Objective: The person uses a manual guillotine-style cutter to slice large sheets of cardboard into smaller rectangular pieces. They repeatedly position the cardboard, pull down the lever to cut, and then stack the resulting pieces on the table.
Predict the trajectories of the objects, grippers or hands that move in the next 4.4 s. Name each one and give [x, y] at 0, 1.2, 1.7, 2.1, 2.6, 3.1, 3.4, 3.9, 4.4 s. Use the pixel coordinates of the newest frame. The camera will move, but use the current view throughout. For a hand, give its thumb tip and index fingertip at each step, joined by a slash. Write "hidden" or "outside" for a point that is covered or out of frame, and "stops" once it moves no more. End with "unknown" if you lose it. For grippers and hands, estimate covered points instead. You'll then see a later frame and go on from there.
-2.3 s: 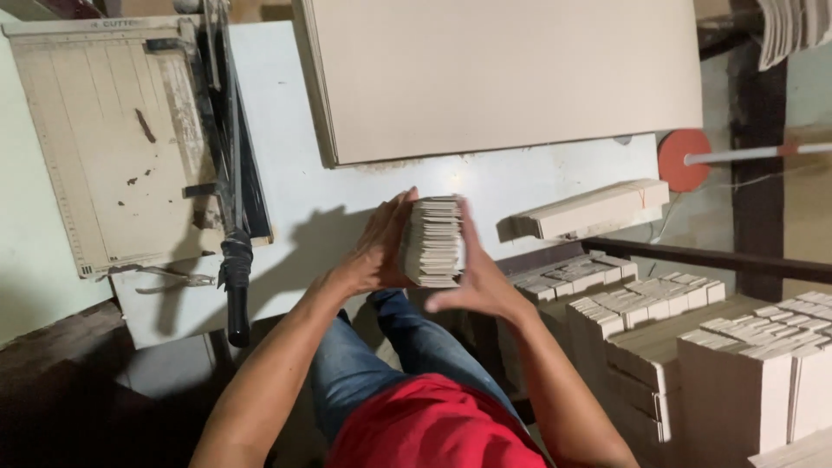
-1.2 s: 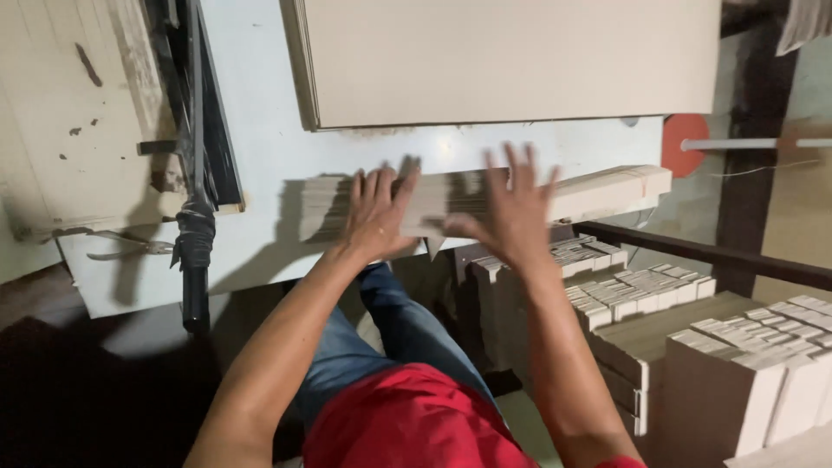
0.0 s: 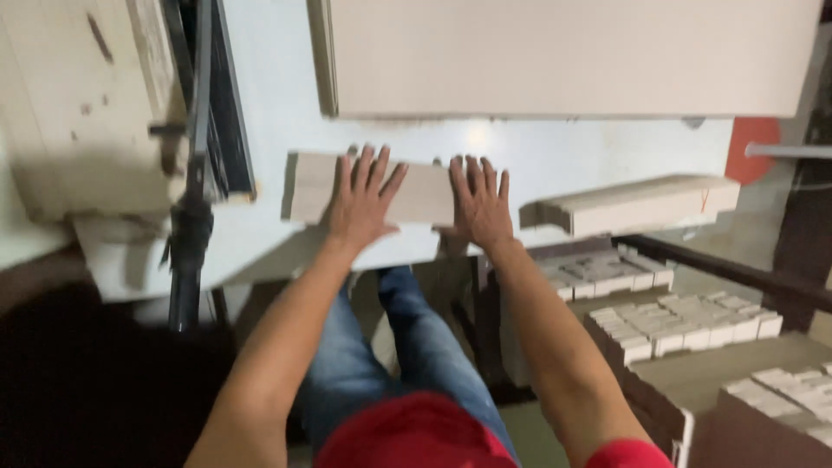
stack of cardboard strips: [394, 191] [386, 188] [429, 223] [425, 211] [408, 189] [416, 235] [459, 335] outside outside
left hand: [395, 224]/[410, 163] [378, 223]/[381, 162] [393, 243]/[378, 166] [402, 237]/[384, 171] [364, 215]/[371, 156] [375, 275]/[387, 201] [395, 373]/[426, 281] outside outside
right hand: [440, 227]/[451, 153] [428, 227]/[449, 159] [472, 276]/[446, 215] [453, 279]/[417, 167] [467, 228]/[479, 163] [493, 258]/[505, 216] [555, 454]/[609, 371] outside outside

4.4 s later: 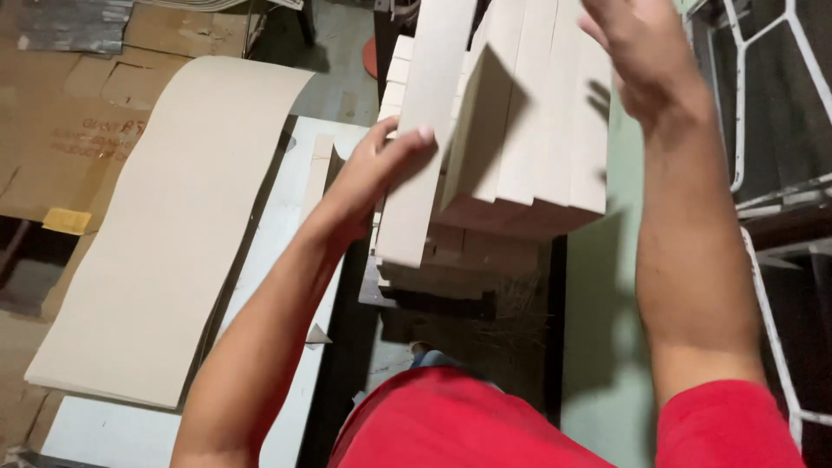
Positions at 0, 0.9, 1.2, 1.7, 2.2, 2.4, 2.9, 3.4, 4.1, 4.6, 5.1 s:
stack of cardboard strips: [426, 124] [455, 89] [454, 88] [450, 94] [455, 99] [458, 105] [450, 113] [450, 113] hidden hidden hidden
left hand: [427, 131]/[414, 119] [478, 81]/[469, 100] [473, 87]/[442, 107] [473, 86]/[437, 84] [428, 131]/[422, 115] [418, 142]/[431, 122] [345, 189]/[346, 159] [135, 463]/[108, 440] outside outside outside
right hand: outside [622, 45]/[627, 33] [598, 57]/[620, 41] [620, 56]/[608, 52] [620, 60]/[599, 49] [619, 60]/[590, 46] [644, 107]/[651, 79] [498, 363]/[505, 357] [317, 372]/[326, 357] [190, 319]/[199, 318] [162, 312]/[194, 311]

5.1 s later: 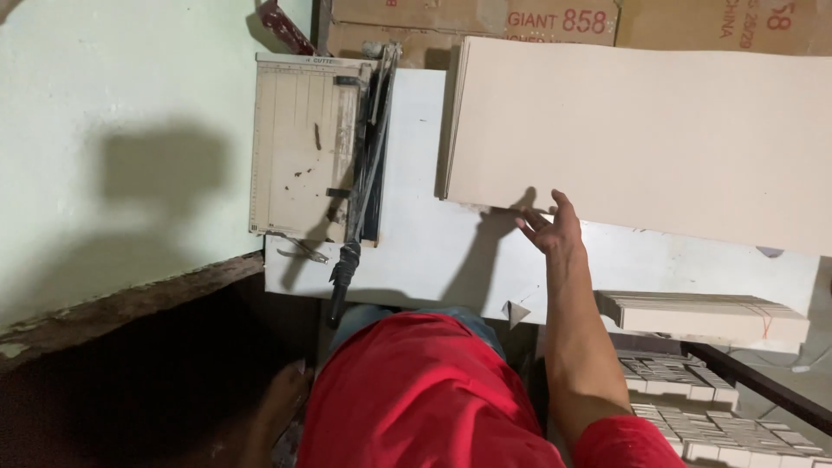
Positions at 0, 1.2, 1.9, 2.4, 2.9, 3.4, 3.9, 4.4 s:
large cardboard sheet: [650, 143] [725, 155] [741, 157] [733, 155] [703, 167] [585, 216] [532, 206] [522, 169]
left hand: [309, 369]/[305, 362] [484, 182]/[469, 183] [477, 183]/[472, 191] [477, 164]/[466, 161] [449, 231]/[454, 223] [293, 291]/[295, 278] [284, 283]/[287, 272] [339, 209]/[344, 180]
right hand: [555, 193]/[548, 208] [587, 210]/[579, 213] [591, 207]/[585, 216] [581, 203]/[565, 206] [588, 218]/[572, 229] [490, 248]/[494, 260] [457, 249]/[459, 259] [456, 232]/[450, 238]

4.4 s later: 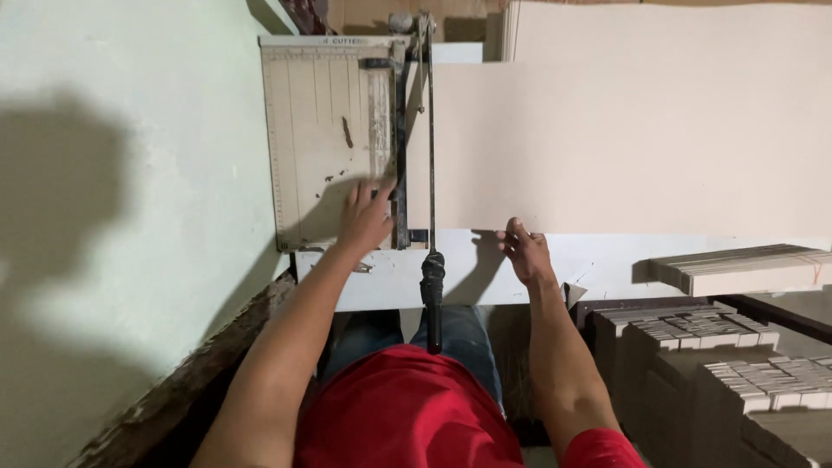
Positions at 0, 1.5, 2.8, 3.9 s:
large cardboard sheet: [624, 149] [608, 138] [639, 145] [643, 163]
left hand: [394, 215]/[394, 180] [404, 169]/[393, 183] [354, 210]/[353, 209] [375, 198]/[381, 186]
right hand: [514, 221]/[508, 228] [458, 196]/[450, 186] [519, 211]/[534, 227] [508, 246]/[517, 252]

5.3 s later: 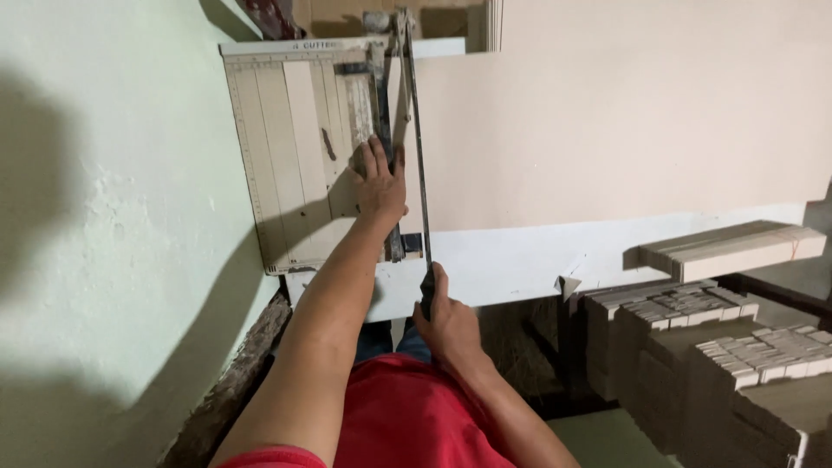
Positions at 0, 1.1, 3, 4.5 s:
large cardboard sheet: [618, 133] [638, 136] [638, 151] [609, 143]
black-handled cutter lever: [421, 182] [427, 206] stops
narrow cardboard strip: hidden [378, 151] [329, 126] [329, 126]
narrow cardboard strip: hidden hidden [305, 152] [319, 138]
left hand: [403, 211]/[399, 151] [387, 232]/[389, 227] [393, 219]/[395, 213] [402, 214]/[401, 146]
right hand: [414, 310]/[435, 268] [523, 214]/[529, 231] [520, 225]/[536, 235] [418, 309]/[442, 263]

